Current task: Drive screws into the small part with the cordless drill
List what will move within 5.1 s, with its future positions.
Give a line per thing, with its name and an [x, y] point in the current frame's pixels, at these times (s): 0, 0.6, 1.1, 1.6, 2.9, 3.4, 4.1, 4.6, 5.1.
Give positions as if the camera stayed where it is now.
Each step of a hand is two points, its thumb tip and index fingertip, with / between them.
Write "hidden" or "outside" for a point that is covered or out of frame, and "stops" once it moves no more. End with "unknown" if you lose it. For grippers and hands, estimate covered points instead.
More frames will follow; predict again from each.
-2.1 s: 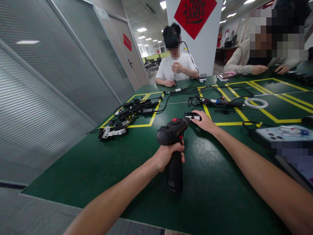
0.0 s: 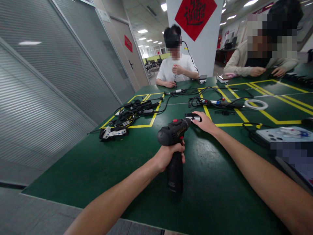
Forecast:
black cordless drill: [175, 148] [174, 148] [174, 148] [174, 148] [179, 149] [183, 151] [188, 150] [187, 147] [181, 147]
left hand: [185, 149]/[185, 145] [185, 149]/[184, 146] [185, 149]/[184, 145] [185, 149]/[185, 146] [191, 152]/[190, 148] [195, 153]/[193, 149] [198, 154]/[195, 152] [197, 152]/[194, 150] [192, 149]/[192, 143]

